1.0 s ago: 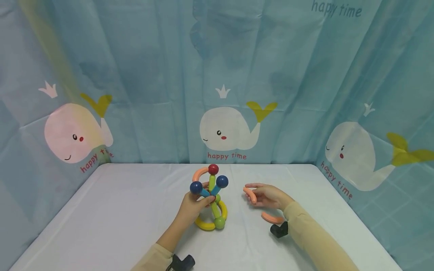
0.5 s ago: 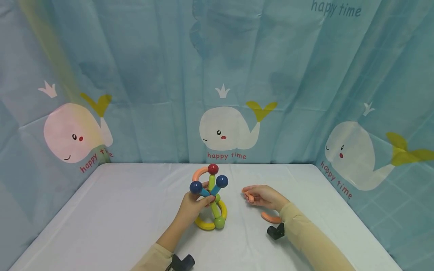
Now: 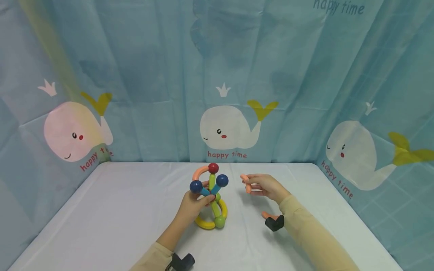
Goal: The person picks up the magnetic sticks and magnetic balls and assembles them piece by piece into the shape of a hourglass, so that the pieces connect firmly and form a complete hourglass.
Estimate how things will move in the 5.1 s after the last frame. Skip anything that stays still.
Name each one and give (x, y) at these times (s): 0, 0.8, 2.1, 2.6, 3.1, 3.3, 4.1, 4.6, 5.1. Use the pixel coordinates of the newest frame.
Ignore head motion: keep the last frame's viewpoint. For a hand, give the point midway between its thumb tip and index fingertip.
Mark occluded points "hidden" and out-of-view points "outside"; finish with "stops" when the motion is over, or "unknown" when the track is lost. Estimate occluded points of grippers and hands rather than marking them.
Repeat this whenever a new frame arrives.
curved peach magnetic stick: (247, 183) (230, 172) (229, 172) (229, 172) (228, 172) stops
right hand: (240, 181) (223, 170) stops

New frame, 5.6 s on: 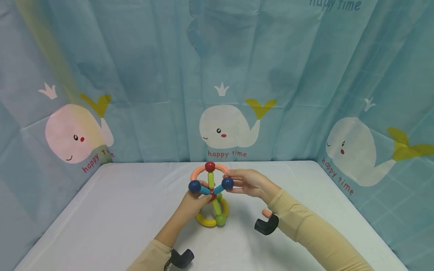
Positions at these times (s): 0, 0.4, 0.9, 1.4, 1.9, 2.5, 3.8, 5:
right hand: (221, 174) (224, 176) (213, 191) (213, 189) (209, 193) (210, 193) (258, 187) (267, 218)

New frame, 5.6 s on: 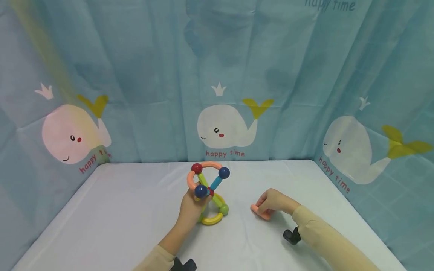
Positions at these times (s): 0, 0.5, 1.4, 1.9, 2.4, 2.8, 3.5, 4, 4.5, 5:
curved peach magnetic stick: (260, 213) (244, 198) (232, 185) (234, 185) (233, 184) (232, 183) (228, 183) (225, 185) stops
right hand: (254, 213) (238, 197) (228, 183) (230, 183) (229, 181) (229, 180) (226, 181) (223, 181) stops

